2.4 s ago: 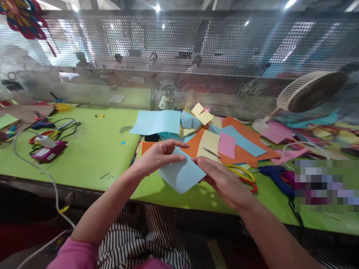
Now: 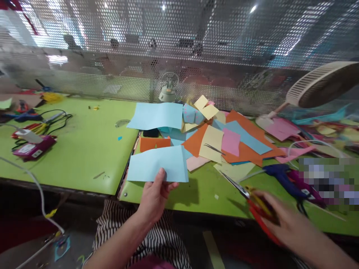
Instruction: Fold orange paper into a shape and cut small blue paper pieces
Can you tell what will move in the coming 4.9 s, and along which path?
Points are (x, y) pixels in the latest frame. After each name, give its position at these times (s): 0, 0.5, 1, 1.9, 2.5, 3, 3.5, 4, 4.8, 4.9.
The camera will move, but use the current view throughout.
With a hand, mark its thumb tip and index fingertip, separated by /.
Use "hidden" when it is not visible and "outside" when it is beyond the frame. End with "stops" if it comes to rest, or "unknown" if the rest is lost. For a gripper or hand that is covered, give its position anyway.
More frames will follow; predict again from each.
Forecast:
light blue paper sheet: (159, 165) (156, 170) (155, 175) (154, 176) (154, 175) (154, 176) (155, 177) (155, 177) stops
scissors with red and yellow handles: (226, 189) (198, 222) (196, 215) (194, 214) (193, 213) (196, 215) (192, 214) (194, 215) stops
left hand: (166, 168)/(163, 167) (161, 171)/(162, 169) (162, 177)/(171, 180) (162, 177)/(169, 183) (163, 177)/(167, 181) (163, 178)/(169, 181) (164, 177)/(168, 180) (164, 178)/(170, 181) (165, 182)/(172, 182) (167, 183)/(173, 184)

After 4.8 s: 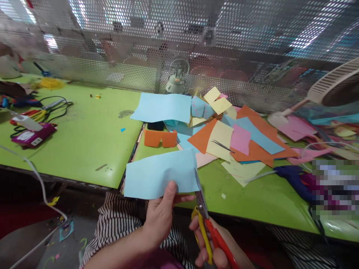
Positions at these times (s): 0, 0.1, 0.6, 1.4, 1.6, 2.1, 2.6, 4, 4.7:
light blue paper sheet: (162, 175) (163, 176) (165, 179) (164, 180) (164, 181) (167, 185) (166, 185) (168, 189) (137, 160)
scissors with red and yellow handles: (205, 220) (205, 221) (207, 218) (206, 217) (206, 218) (211, 220) (209, 218) (213, 221) (231, 182)
left hand: (173, 179)/(179, 179) (174, 181)/(180, 182) (174, 184)/(184, 188) (175, 184)/(186, 195) (176, 185)/(188, 193) (180, 188)/(187, 196) (181, 188)/(186, 198) (180, 195)/(184, 195) (153, 153)/(161, 153)
right hand: (209, 246)/(192, 227) (207, 241)/(191, 225) (216, 244)/(192, 219) (209, 252)/(194, 227) (205, 250)/(194, 228) (208, 238)/(191, 221) (211, 244)/(194, 226) (212, 244)/(198, 226) (216, 187)/(228, 189)

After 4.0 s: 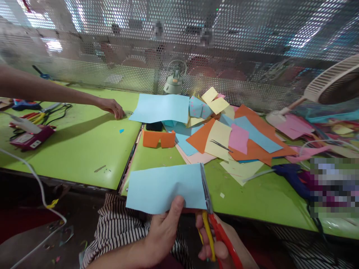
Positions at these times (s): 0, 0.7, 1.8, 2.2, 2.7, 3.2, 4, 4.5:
light blue paper sheet: (167, 189) (135, 161) stops
scissors with red and yellow handles: (211, 220) (229, 181) (237, 173) stops
narrow light blue paper strip: hidden (195, 186) (188, 182) (185, 187) (185, 188) (186, 189) (186, 183) (185, 183)
left hand: (178, 195)/(183, 195) (151, 154)/(159, 154) (181, 169)/(183, 174) (188, 187)/(187, 180) (183, 187)/(184, 186) (182, 186)/(182, 189) (178, 180)/(174, 186) (174, 179)/(172, 185)
right hand: (209, 243)/(197, 226) (215, 186)/(226, 188) (198, 184)/(195, 194) (191, 186)/(194, 199) (189, 188)/(188, 190) (189, 186)/(189, 191) (198, 180)/(203, 186) (191, 180)/(194, 188)

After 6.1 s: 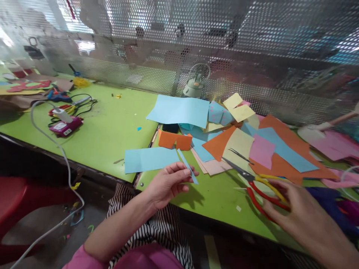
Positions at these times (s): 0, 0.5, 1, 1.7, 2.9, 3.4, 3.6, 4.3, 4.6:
scissors with red and yellow handles: (258, 185) (248, 201) (235, 222) (236, 209) hidden (234, 210) (228, 213) (206, 225) (204, 222)
narrow light blue paper strip: (187, 167) (176, 170) (181, 174) (183, 175) (184, 177) (183, 177) (188, 180) (186, 179) (185, 179)
left hand: (192, 169)/(186, 170) (186, 173)/(181, 171) (188, 175)/(189, 176) (186, 174)/(191, 175) (188, 177)/(190, 182) (184, 170)/(192, 182) (184, 167)/(189, 178) (190, 171)/(178, 172) (187, 170)/(177, 174)

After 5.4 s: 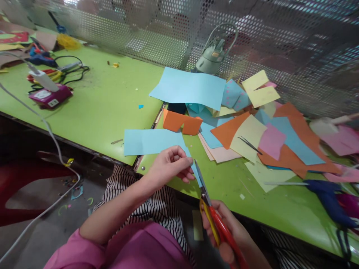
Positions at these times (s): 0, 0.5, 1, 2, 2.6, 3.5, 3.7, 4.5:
narrow light blue paper strip: (194, 167) (195, 167) (194, 168) (196, 170) (196, 170) (197, 173) stops
left hand: (196, 159)/(185, 161) (194, 160)/(185, 163) (195, 160)/(185, 163) (198, 163)/(186, 164) (199, 163)/(186, 164) (198, 168)/(188, 167) stops
right hand: (209, 201)/(203, 213) (211, 200)/(205, 212) (208, 204)/(205, 214) (208, 209)/(206, 215) (206, 210)/(206, 216) (207, 206)/(206, 214) (207, 207)/(205, 214) (208, 203)/(204, 215)

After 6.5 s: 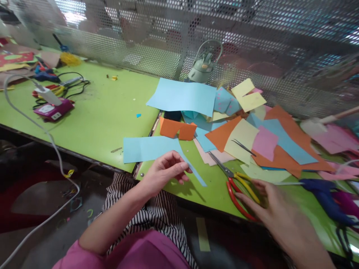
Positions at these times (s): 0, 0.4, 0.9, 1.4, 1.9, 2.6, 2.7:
narrow light blue paper strip: (194, 170) (206, 189) (203, 181) (204, 186) (205, 189) stops
left hand: (190, 162)/(181, 165) (206, 181)/(194, 183) (211, 184)/(200, 183) (212, 185)/(200, 188) (208, 191)/(201, 191) (205, 193)/(201, 195) (205, 193)/(201, 195)

